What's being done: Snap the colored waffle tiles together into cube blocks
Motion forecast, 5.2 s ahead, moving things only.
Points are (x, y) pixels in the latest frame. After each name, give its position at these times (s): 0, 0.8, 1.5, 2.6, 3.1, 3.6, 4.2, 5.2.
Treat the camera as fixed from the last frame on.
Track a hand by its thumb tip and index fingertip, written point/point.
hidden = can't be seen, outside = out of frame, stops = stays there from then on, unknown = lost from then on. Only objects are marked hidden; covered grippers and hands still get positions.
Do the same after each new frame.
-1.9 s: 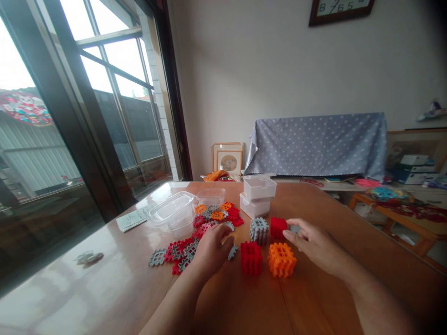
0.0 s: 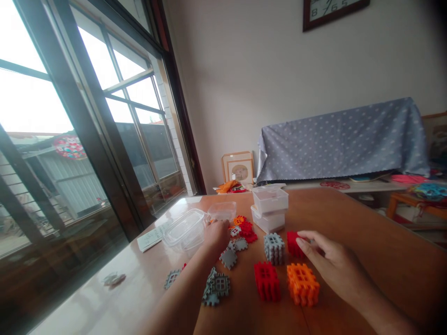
orange waffle tile: (212, 225) (212, 225) (212, 225) (210, 224) hidden hidden (229, 214) (271, 260)
orange waffle tile: (239, 221) (239, 221) (242, 219) (243, 249) stops
left hand: (227, 232)/(230, 233) (245, 223)/(242, 218) (238, 222)/(240, 221) (229, 223)/(224, 222) unknown
right hand: (301, 242)/(297, 238) (301, 241)/(296, 237) (301, 240)/(296, 237) (302, 244)/(296, 239) (303, 244)/(296, 240) (303, 243)/(297, 238) (304, 242)/(297, 238) (282, 270)/(275, 250)

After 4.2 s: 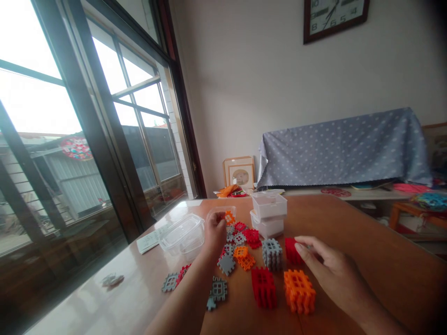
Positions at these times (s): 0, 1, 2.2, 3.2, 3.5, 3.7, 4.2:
orange waffle tile: (228, 218) (267, 264) (297, 277) stops
left hand: (223, 222)/(225, 216) (262, 262)/(261, 267) (236, 239)/(234, 242) (234, 239)/(232, 241) (235, 244)/(233, 245) (236, 258)/(241, 252) (236, 258)/(240, 259)
right hand: (300, 248)/(294, 244) (278, 275)/(271, 254) (310, 297)/(295, 268) (308, 296)/(299, 271) (298, 267)/(296, 255) (296, 259)/(294, 251) (295, 258)/(292, 251)

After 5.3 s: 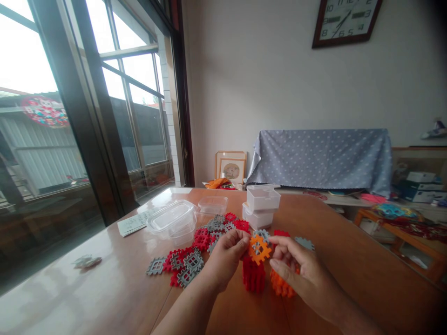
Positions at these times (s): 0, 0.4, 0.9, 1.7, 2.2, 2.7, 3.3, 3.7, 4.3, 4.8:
orange waffle tile: (259, 249) (269, 253) (274, 252) (288, 261) (287, 263) stops
orange waffle tile: (241, 251) (241, 251) (241, 251) (241, 251) (241, 251) (241, 251) (238, 248) (237, 246) (247, 237) (266, 251)
left hand: (253, 238)/(252, 245) (265, 253)/(262, 261) (269, 255)/(263, 260) (245, 230)/(243, 239) (244, 230)/(242, 239) (243, 229)/(240, 238) (237, 253)/(237, 245) (233, 255)/(233, 254) (244, 234)/(242, 233) (261, 250)/(254, 245)
right hand: (274, 260)/(268, 242) (279, 253)/(273, 244) (271, 263)/(270, 238) (294, 274)/(282, 253) (296, 278)/(281, 250) (297, 280)/(280, 251) (288, 252)/(281, 239) (287, 249)/(282, 239) (285, 251)/(279, 235) (274, 266)/(271, 235)

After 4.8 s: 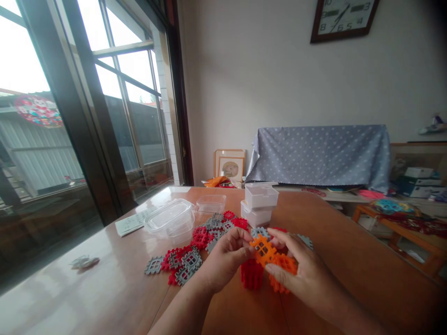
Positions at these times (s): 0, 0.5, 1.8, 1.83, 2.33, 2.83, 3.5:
orange waffle tile: (263, 249) (274, 260) (284, 259) stops
left hand: (258, 248)/(252, 243) (268, 261)/(262, 258) (243, 230)/(238, 237) (243, 230)/(238, 237) (227, 221)/(224, 228) (213, 215)/(212, 220) (227, 221)/(229, 230)
right hand: (272, 263)/(269, 233) (282, 257)/(272, 248) (294, 269)/(280, 248) (294, 269)/(280, 248) (293, 272)/(282, 245) (292, 245)/(287, 233) (338, 238)/(324, 235)

